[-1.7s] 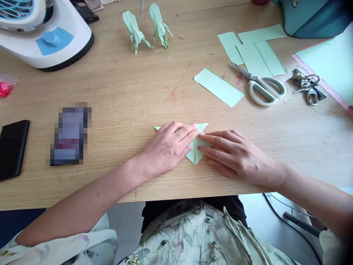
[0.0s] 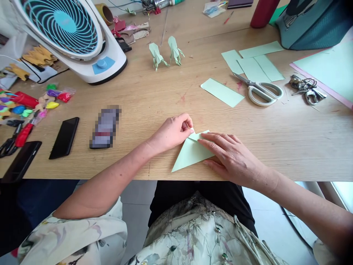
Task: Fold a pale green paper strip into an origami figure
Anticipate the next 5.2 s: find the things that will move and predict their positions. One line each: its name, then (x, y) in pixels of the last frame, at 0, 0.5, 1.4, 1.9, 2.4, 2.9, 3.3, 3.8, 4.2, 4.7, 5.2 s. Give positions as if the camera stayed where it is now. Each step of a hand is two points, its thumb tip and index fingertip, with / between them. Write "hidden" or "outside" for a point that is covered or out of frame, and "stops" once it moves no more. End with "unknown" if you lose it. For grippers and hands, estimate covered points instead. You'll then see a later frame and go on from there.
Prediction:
folded pale green origami paper: (193, 149) (193, 144) (198, 140) (198, 139) (197, 138) (198, 140) (200, 140) (200, 141) (202, 141) (203, 141) (205, 141)
left hand: (191, 131)/(190, 131) (175, 135)/(182, 136) (202, 128)/(196, 126) (198, 126)/(191, 124) (193, 122)/(186, 121) (202, 131)/(196, 126) (195, 124)/(194, 126) (194, 132)/(193, 136) (196, 145)/(196, 145) (193, 141)/(205, 137) (194, 145)/(207, 141)
right hand: (205, 161)/(198, 142) (207, 153)/(201, 140) (218, 141)/(206, 138) (219, 139)/(207, 139) (218, 139)/(206, 138) (217, 139)/(205, 136) (218, 139)/(206, 136) (219, 142)/(205, 136) (223, 143)/(208, 140) (224, 143)/(208, 139) (224, 146)/(209, 144)

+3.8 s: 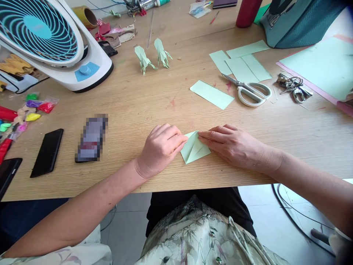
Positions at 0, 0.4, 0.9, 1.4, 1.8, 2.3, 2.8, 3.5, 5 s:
folded pale green origami paper: (193, 147) (194, 147) (196, 147) (198, 147) (203, 149) stops
left hand: (185, 139)/(185, 143) (189, 152)/(188, 152) (185, 148)/(197, 143) (187, 152)/(200, 147) (191, 155)/(201, 152) (190, 157)/(203, 152) (189, 157)/(204, 152) (188, 157)/(204, 153) (180, 157)/(197, 148)
right hand: (213, 148)/(198, 141) (216, 148)/(202, 145) (217, 148)/(201, 144) (217, 152)/(202, 150) (217, 150)/(209, 148) (220, 159)/(204, 157) (223, 167)/(209, 164) (225, 170)/(209, 168) (222, 175)/(206, 169)

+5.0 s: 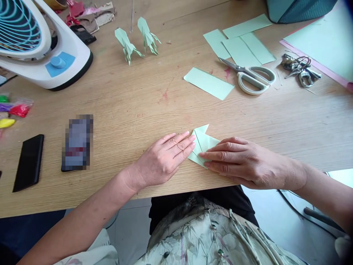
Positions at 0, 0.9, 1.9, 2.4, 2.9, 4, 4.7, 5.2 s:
left hand: (178, 157)/(196, 146) (189, 169)/(200, 139) (193, 175)/(200, 139) (193, 180)/(200, 140) (193, 181)/(202, 140) (193, 184)/(202, 143) (202, 175)/(198, 133) (205, 168)/(196, 130)
right hand: (225, 175)/(207, 169) (225, 175)/(207, 168) (220, 173)/(204, 160) (218, 180)/(198, 157) (221, 179)/(201, 166) (224, 177)/(205, 168) stops

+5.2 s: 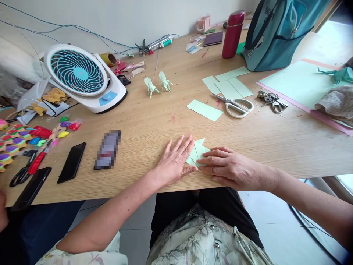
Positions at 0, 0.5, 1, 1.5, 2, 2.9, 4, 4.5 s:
folded pale green origami paper: (196, 153) (198, 153) (195, 148) (187, 145) (189, 143) (191, 142) (191, 130) (191, 129)
left hand: (200, 171)/(195, 143) (195, 149)/(194, 143) (198, 135)/(190, 136) (189, 131)/(183, 136) (188, 131)/(183, 139) (185, 132)/(183, 142) (194, 136)/(193, 136) (195, 138)/(194, 138)
right hand: (213, 179)/(199, 172) (213, 182)/(199, 172) (217, 149)/(212, 143) (182, 138)/(187, 138) (185, 132)/(194, 134) (190, 123)/(198, 130) (194, 115)/(198, 118) (188, 123)/(194, 132)

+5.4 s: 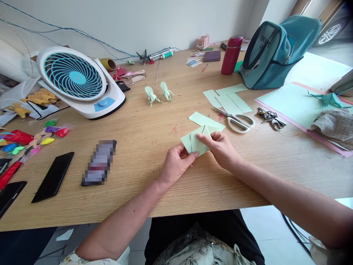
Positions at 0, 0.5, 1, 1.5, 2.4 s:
folded pale green origami paper: (197, 141) (195, 145) (192, 154) (190, 159) (183, 150)
left hand: (201, 153)/(197, 149) (191, 142)/(189, 146) (187, 141)/(179, 155) (186, 140)/(177, 153) (173, 133)/(168, 148)
right hand: (196, 136)/(202, 145) (190, 147)/(194, 150) (187, 163)/(195, 161) (188, 169)/(195, 166) (187, 171)/(197, 169)

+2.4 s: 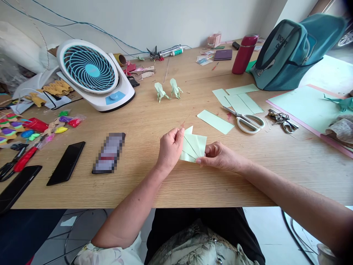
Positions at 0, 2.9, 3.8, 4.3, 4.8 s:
folded pale green origami paper: (192, 146) (202, 129) (196, 150) (191, 160) (196, 164)
left hand: (183, 129)/(176, 143) (205, 161)/(201, 141) (191, 154)/(190, 145) (184, 164)/(188, 148) (194, 172)/(198, 162)
right hand: (195, 166)/(204, 166) (200, 146)/(208, 152) (209, 143)/(210, 125) (204, 161)/(202, 161) (207, 164)/(202, 163)

